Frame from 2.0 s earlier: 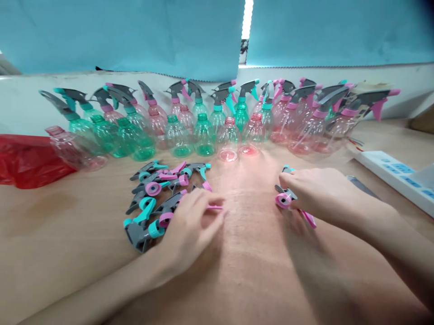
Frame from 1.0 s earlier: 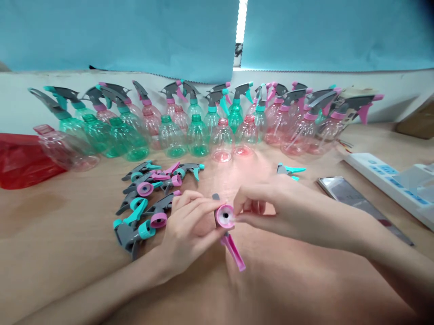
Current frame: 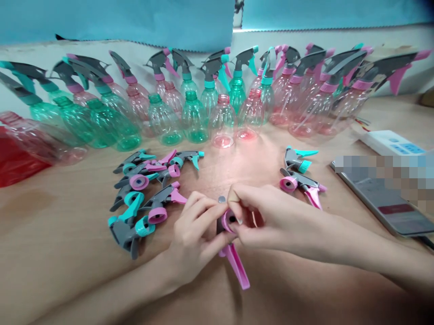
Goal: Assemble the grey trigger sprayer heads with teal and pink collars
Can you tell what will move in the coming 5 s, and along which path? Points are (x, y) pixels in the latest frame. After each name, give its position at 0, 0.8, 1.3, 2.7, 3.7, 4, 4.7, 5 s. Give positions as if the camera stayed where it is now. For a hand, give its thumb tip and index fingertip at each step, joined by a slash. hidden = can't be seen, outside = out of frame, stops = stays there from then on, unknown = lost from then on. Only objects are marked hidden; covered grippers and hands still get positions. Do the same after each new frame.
left hand: (232, 223)/(233, 221) (229, 219)/(235, 209) (230, 216)/(234, 205) (236, 226)/(236, 210) (237, 227)/(234, 214) (237, 225)/(234, 213) (238, 225)/(234, 214) (240, 227)/(234, 220)
right hand: (242, 234)/(245, 228) (252, 219)/(250, 225) (255, 216)/(252, 229) (247, 209)/(254, 220) (243, 215)/(259, 220) (240, 218)/(257, 222) (239, 223)/(252, 228) (239, 227)/(253, 232)

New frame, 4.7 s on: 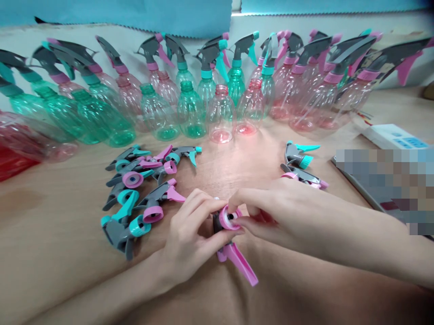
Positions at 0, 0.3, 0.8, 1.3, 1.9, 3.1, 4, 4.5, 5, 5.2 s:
grey sprayer head with pink collar: (227, 226) (229, 228) (228, 231) (227, 229) (230, 224) hidden (291, 204) (298, 192) stops
grey sprayer head with pink collar: (157, 198) (157, 198) (157, 198) (157, 198) (157, 198) (157, 198) (157, 198) (173, 204) (187, 209) (201, 212)
left hand: (237, 225)/(233, 213) (239, 227)/(233, 219) (241, 232)/(237, 214) (240, 231)/(239, 211) (234, 223)/(242, 202) unknown
right hand: (238, 222)/(252, 228) (238, 226)/(253, 232) (245, 222)/(267, 233) (256, 229)/(261, 238) (262, 194)/(255, 202) (346, 142)/(325, 136) (308, 219)/(299, 212) (301, 201)/(299, 197) unknown

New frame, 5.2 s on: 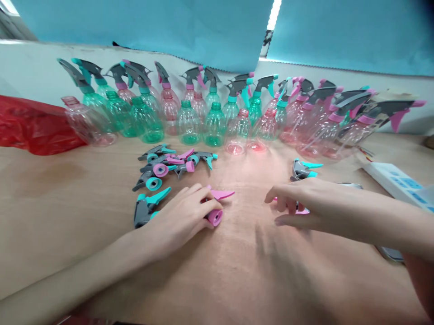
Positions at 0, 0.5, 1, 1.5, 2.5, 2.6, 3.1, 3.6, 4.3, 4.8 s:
grey sprayer head with pink collar: (212, 207) (235, 219) (236, 217) (234, 216) (229, 213) stops
left hand: (214, 217)/(221, 216) (239, 229)/(244, 215) (238, 227)/(242, 217) (237, 225)/(238, 225) (230, 221)/(235, 220) (230, 221)/(236, 219) (229, 219)/(239, 212) (235, 218)/(241, 208) (229, 219)/(239, 206) (230, 220)/(240, 206)
right hand: (275, 219)/(270, 208) (255, 217)/(258, 221) (248, 225)/(255, 219) (257, 229)/(255, 226) (248, 218)/(244, 219) (248, 218)/(247, 220) (249, 209)/(241, 218) (250, 204)/(248, 226) (250, 203)/(256, 201) (257, 204)/(259, 205)

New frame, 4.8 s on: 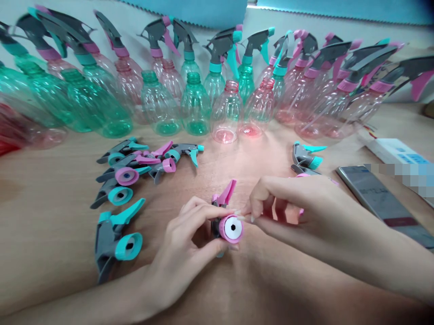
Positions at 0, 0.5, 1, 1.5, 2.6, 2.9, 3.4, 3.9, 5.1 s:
grey sprayer head with pink collar: (227, 221) (226, 222) (227, 223) (226, 225) (226, 225) (228, 224) (234, 220) (265, 169) hidden
grey sprayer head with teal collar: (111, 240) (111, 240) (111, 240) (111, 240) (111, 240) (111, 240) (111, 240) (111, 240) (114, 254)
left hand: (225, 235)/(236, 219) (223, 237)/(236, 220) (222, 237)/(234, 221) (224, 238)/(233, 230) (225, 236)/(233, 229) (229, 240)/(233, 218) (221, 230)/(222, 198) (217, 221)/(219, 196) (121, 275)/(129, 246)
right hand: (259, 220)/(264, 228) (249, 232)/(249, 231) (246, 237)/(240, 229) (243, 237)/(227, 223) (238, 236)/(226, 224) (245, 233)/(249, 228) (227, 239)/(222, 227) (268, 176)/(269, 166) unknown

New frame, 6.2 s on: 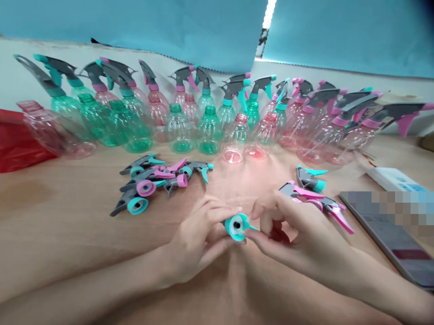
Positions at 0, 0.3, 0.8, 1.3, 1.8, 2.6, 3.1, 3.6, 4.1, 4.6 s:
grey sprayer head with teal collar: (233, 227) (240, 230) (235, 225) (232, 227) (236, 223) (237, 214) (227, 215) (229, 216) (228, 219) (227, 212)
left hand: (240, 240)/(246, 218) (234, 234)/(252, 219) (234, 231)/(251, 223) (238, 235)/(247, 223) (237, 229)/(246, 218) (235, 224)/(244, 218) (235, 227)/(240, 213) (236, 227)/(242, 217) (235, 226)/(238, 217) (230, 221)/(237, 208)
right hand: (253, 232)/(261, 231) (250, 238)/(260, 235) (247, 240)/(266, 239) (242, 235)/(263, 234) (242, 239)/(255, 233) (242, 232)/(252, 237) (246, 236)/(255, 239) (243, 231)/(250, 235) (246, 227)/(246, 235) (246, 218)/(251, 227)

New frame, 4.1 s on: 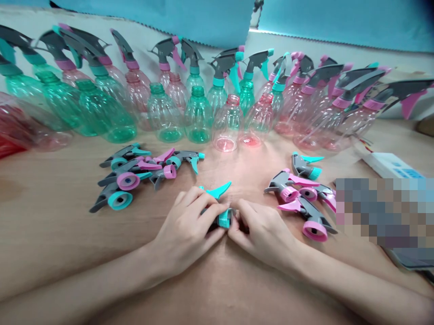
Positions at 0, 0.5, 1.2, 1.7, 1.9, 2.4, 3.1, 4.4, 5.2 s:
grey sprayer head with teal collar: (217, 212) (216, 205) (215, 202) (218, 204) (218, 204) (219, 206) (218, 211) (222, 216) (224, 218)
left hand: (225, 220)/(228, 210) (219, 214)/(226, 201) (217, 212)/(225, 200) (223, 217)/(227, 204) (225, 218)/(227, 204) (225, 220)/(229, 205) (225, 223)/(231, 206) (232, 234)/(236, 210) (235, 238)/(238, 216)
right hand: (237, 220)/(237, 227) (236, 211)/(241, 220) (239, 214)/(237, 219) (236, 212)/(238, 213) (238, 214)/(241, 214) (233, 221)/(229, 213) (232, 226)/(228, 216) (244, 226)/(240, 232) (243, 224)/(234, 229)

